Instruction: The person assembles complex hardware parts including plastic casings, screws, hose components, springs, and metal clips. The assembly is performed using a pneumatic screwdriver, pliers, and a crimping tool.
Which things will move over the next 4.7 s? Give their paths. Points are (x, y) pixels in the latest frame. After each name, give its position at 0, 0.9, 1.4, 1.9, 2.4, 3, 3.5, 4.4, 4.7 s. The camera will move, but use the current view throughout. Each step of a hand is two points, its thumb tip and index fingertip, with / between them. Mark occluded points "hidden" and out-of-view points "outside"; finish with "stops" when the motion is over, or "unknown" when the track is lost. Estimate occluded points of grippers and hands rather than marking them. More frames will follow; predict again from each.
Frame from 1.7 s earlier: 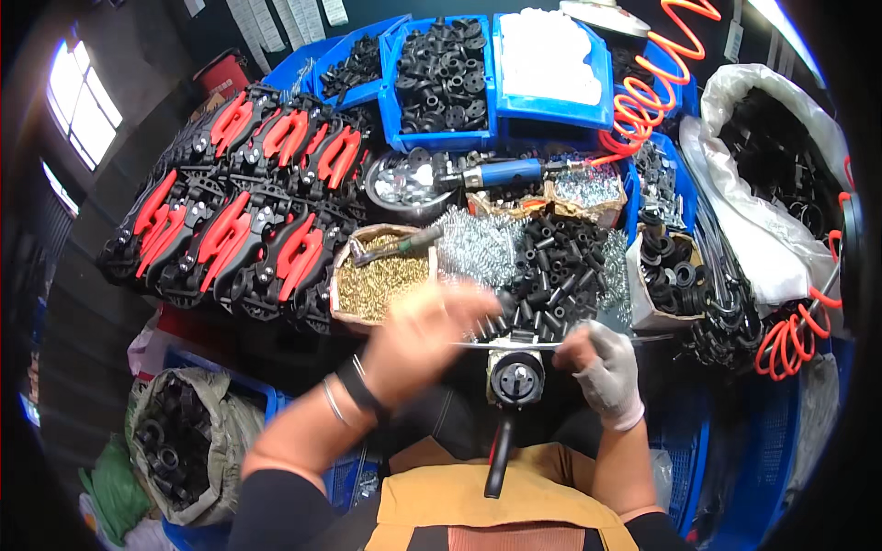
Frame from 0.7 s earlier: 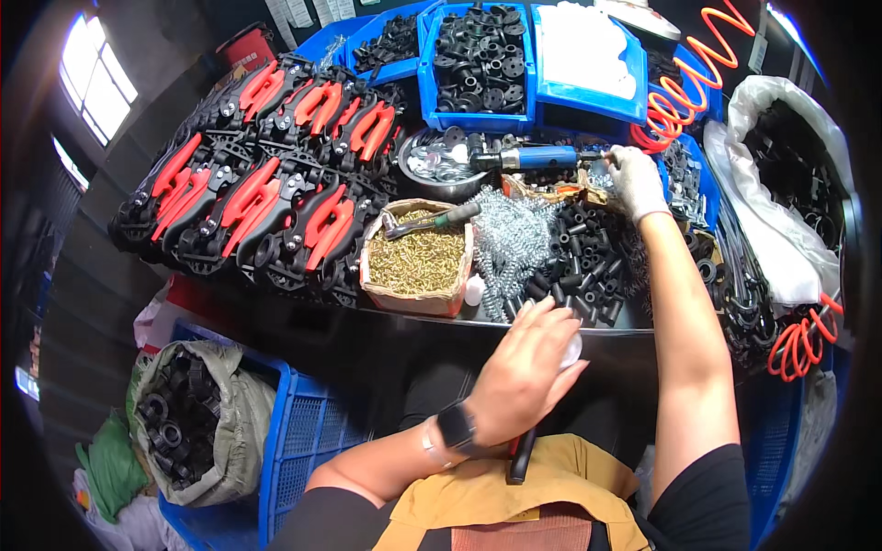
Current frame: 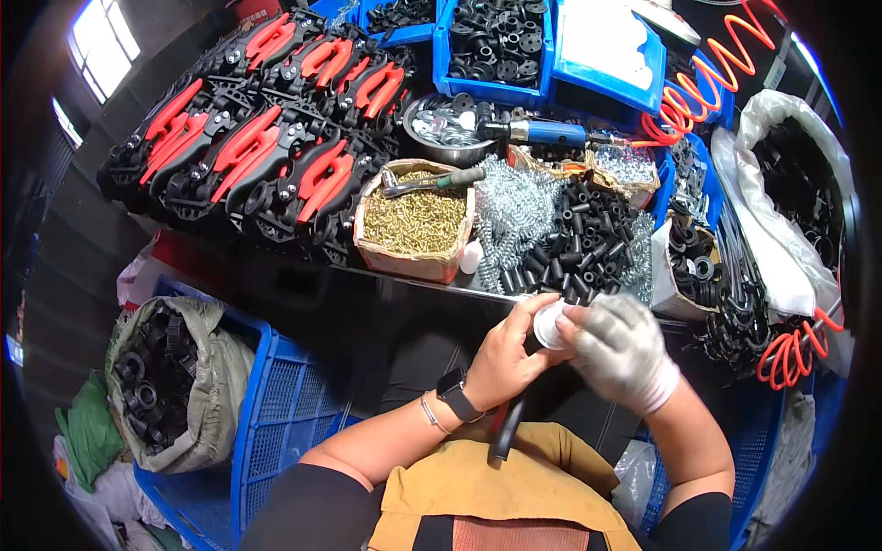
black caulking gun with red handle: (524, 393) (527, 383) (518, 389) (534, 391) (499, 189) (550, 218) (550, 268) (598, 308) (644, 349)
white plunger disc: (553, 325) (560, 326) (569, 338) (577, 350) (417, 48) outside hidden (279, 48) (372, 76)
black plastic casing cover: hidden hidden hidden hidden hidden hidden hidden (824, 228) (685, 363)
left hand: (559, 355)/(556, 298) (553, 338)/(548, 275) (552, 343)/(543, 275) (571, 387)/(582, 341) (409, 242)/(413, 205) (567, 315)/(528, 284) (560, 326)/(517, 257) (613, 386)/(603, 387) (600, 408)/(611, 396)
right hand: (576, 347)/(567, 324) (564, 378)/(576, 307) (578, 357)/(559, 335) (607, 325)/(610, 279) (632, 403)/(632, 398) (637, 424)/(617, 397) (624, 428)/(615, 409) (829, 203)/(828, 202) (712, 386)/(716, 344)

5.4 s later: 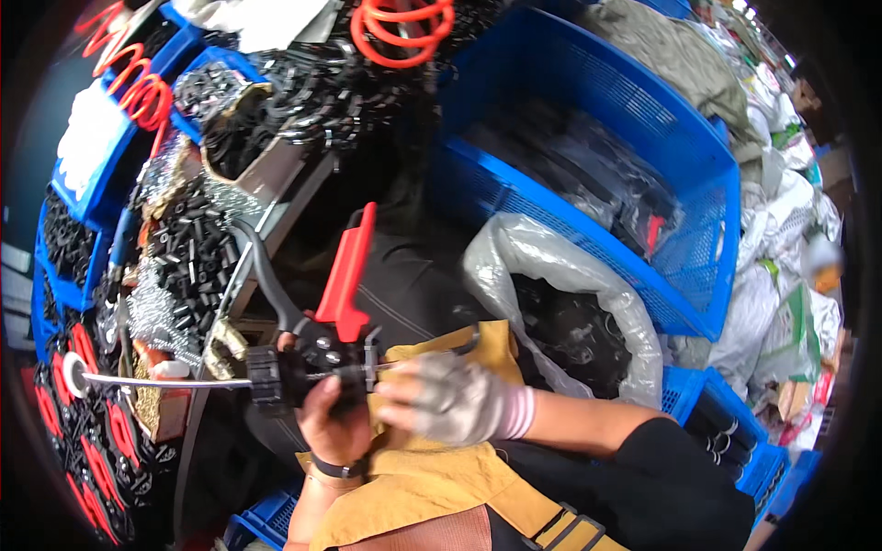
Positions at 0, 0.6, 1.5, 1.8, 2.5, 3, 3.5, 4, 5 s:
black caulking gun with red handle: (317, 365) (305, 377) (230, 375) (248, 381) (221, 372) (207, 370) stops
white plunger disc: (74, 375) (42, 325) (51, 424) (42, 352) (87, 235) (102, 253) stops
black plastic casing cover: (324, 391) (305, 401) hidden hidden (236, 388) (214, 381) stops
black power screwdriver: hidden hidden hidden hidden hidden hidden (527, 135) (309, 295) (147, 504)
small brass screw: hidden hidden hidden hidden hidden hidden hidden (113, 387) (204, 465)
left hand: (333, 389)/(294, 334) (322, 413)/(301, 345) (261, 394)/(234, 354) (266, 417)/(249, 337) (211, 363)/(220, 334) (146, 387)/(160, 397) (135, 388)/(138, 388) (110, 397)/(110, 388) (231, 428)/(258, 436)
right hand: (420, 406)/(399, 400) (583, 319)/(588, 302) (345, 309)/(347, 290) (323, 391)/(327, 210) (374, 243)/(365, 235) (449, 158)/(472, 123) (531, 172)/(542, 138) (390, 324)/(272, 218) (194, 533)/(102, 462)

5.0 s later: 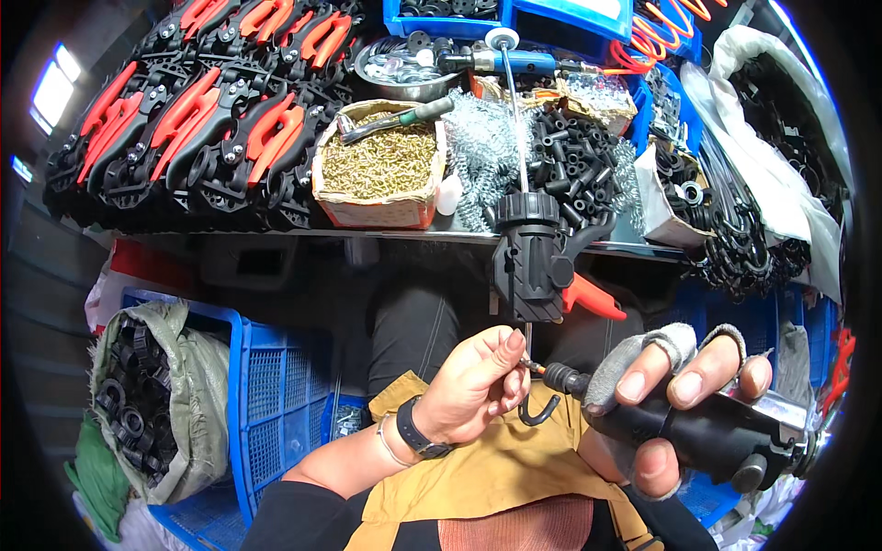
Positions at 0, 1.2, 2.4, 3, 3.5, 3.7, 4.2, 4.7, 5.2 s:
black caulking gun with red handle: (533, 264) (533, 264) (533, 264) (533, 264) (533, 264) (533, 264) (533, 264) (539, 264) (671, 328)
white plunger disc: (502, 40) (502, 40) (502, 40) (502, 40) (502, 40) (502, 40) (502, 40) (506, 39) (727, 216)
black power screwdriver: (696, 427) (691, 250) (690, 200) (722, 357) (724, 414) (725, 413) (696, 340) (722, 339) hidden
small brass screw: (526, 362) hidden (563, 207) hidden hidden hidden hidden hidden hidden
small brass screw: hidden hidden hidden (532, 342) (547, 358) (553, 367) (527, 312) hidden hidden
left hand: (513, 334)/(520, 364) (476, 285)/(473, 281) (370, 150)/(364, 146) (511, 321)/(524, 343) (526, 341)/(543, 357) (529, 348)/(540, 376) (490, 249)/(469, 272) (533, 266)/(484, 226) (665, 372)/(621, 214)
right hand: (620, 477)/(754, 359) (676, 285)/(722, 149) (663, 201)/(691, 122) (735, 419)/(785, 273) (694, 477)/(794, 354) (685, 479)/(793, 337) (656, 395)/(736, 255) (693, 343)/(728, 246) (707, 314)/(721, 315)

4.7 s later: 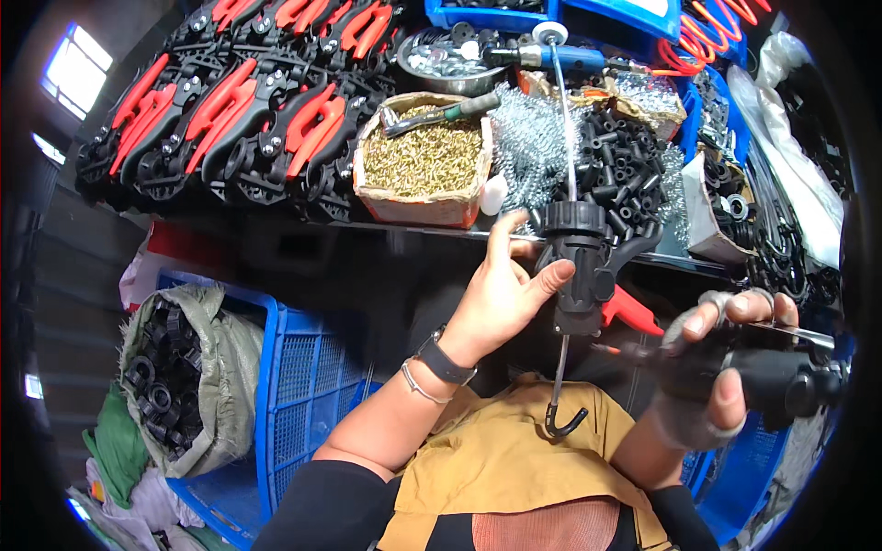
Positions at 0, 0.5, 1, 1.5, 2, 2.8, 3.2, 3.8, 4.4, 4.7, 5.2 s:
black caulking gun with red handle: (579, 273) (709, 367) (760, 469) (694, 499) (707, 500) (806, 411) (696, 204) (606, 172) (403, 83) (384, 120) (364, 147)
white plunger disc: (550, 33) (775, 250) hidden hidden hidden hidden hidden hidden hidden hidden hidden
black plastic casing cover: (576, 292) hidden hidden hidden hidden (798, 414) (672, 237) (598, 180) hidden hidden hidden
black barrel tube: hidden hidden hidden outside outside (722, 436) (637, 364) (618, 349) (566, 298) (620, 328) (574, 367)
black end cap: hidden hidden hidden hidden hidden hidden (683, 399) (676, 357) (669, 326) (687, 395) (639, 432)
left hand: (572, 274)/(525, 228) (692, 401)/(667, 234) (723, 477)/(786, 372) (655, 477)/(721, 463) (658, 481)/(698, 498) (750, 452)/(767, 402) (626, 285)/(644, 225) (513, 244)/(572, 157) (349, 150)/(424, 86) (368, 135)/(412, 111) (334, 163)/(387, 142)
right hand: (723, 377)/(768, 275) (738, 330)/(752, 332) outside outside outside (672, 455)/(725, 412) (645, 434)/(686, 416) (643, 358)/(636, 332) (683, 335)/(666, 321) (667, 418)/(695, 370) (670, 419)/(628, 409)

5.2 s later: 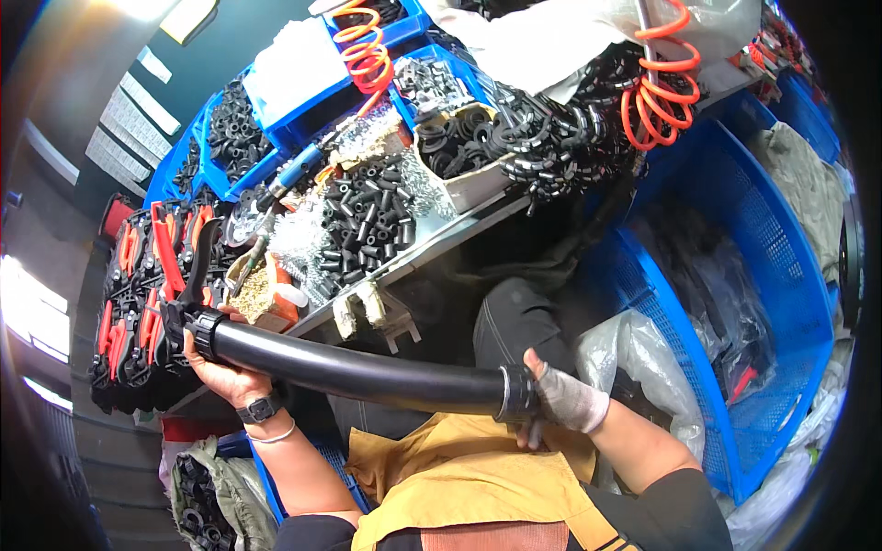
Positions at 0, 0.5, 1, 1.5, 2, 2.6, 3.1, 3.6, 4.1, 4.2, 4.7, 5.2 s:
black caulking gun with red handle: (190, 320) (160, 274) (433, 359) (433, 346) outside (815, 284) (761, 209) (794, 69) (570, 130) (562, 123) outside (273, 51)
black plastic casing cover: hidden (127, 291) (417, 356) (427, 336) (667, 343) (824, 318) (780, 225) hidden hidden hidden hidden hidden
black barrel tube: (361, 375) (323, 336) (352, 286) (402, 208) (476, 107) (671, 330) (654, 295) (710, 370) (665, 362) (644, 286) (648, 336) (425, 273)
black end cap: (520, 394) (461, 361) (479, 339) (504, 308) (539, 261) (579, 334) (575, 332) hidden hidden hidden hidden hidden
clear plastic sleeve bag: (531, 48) (531, 48) (531, 48) (531, 48) (531, 48) (563, 54) (557, 47) (501, 45) (528, 105) (575, 195) (607, 49) (375, 129)
left hand: (188, 331)/(210, 308) (156, 311)/(187, 258) (396, 412)/(404, 330) (417, 398)/(418, 319) outside (538, 33)/(531, 33) (544, 8)/(545, 8) (405, 31)/outside (620, 320)/(691, 298) (652, 446)/(702, 472) (552, 295)/(554, 281) (381, 220)/(383, 176)
right hand: (533, 365)/(504, 379) (466, 334)/(453, 343) (475, 408)/(416, 364) (491, 262)/(475, 266) (515, 277)/(557, 194) (598, 331)/(634, 301) (582, 322)/(616, 288) (558, 259)/(572, 157) (646, 466)/(682, 365) (655, 433)/(647, 355) (694, 364)/(636, 288) (452, 325)/(448, 275)

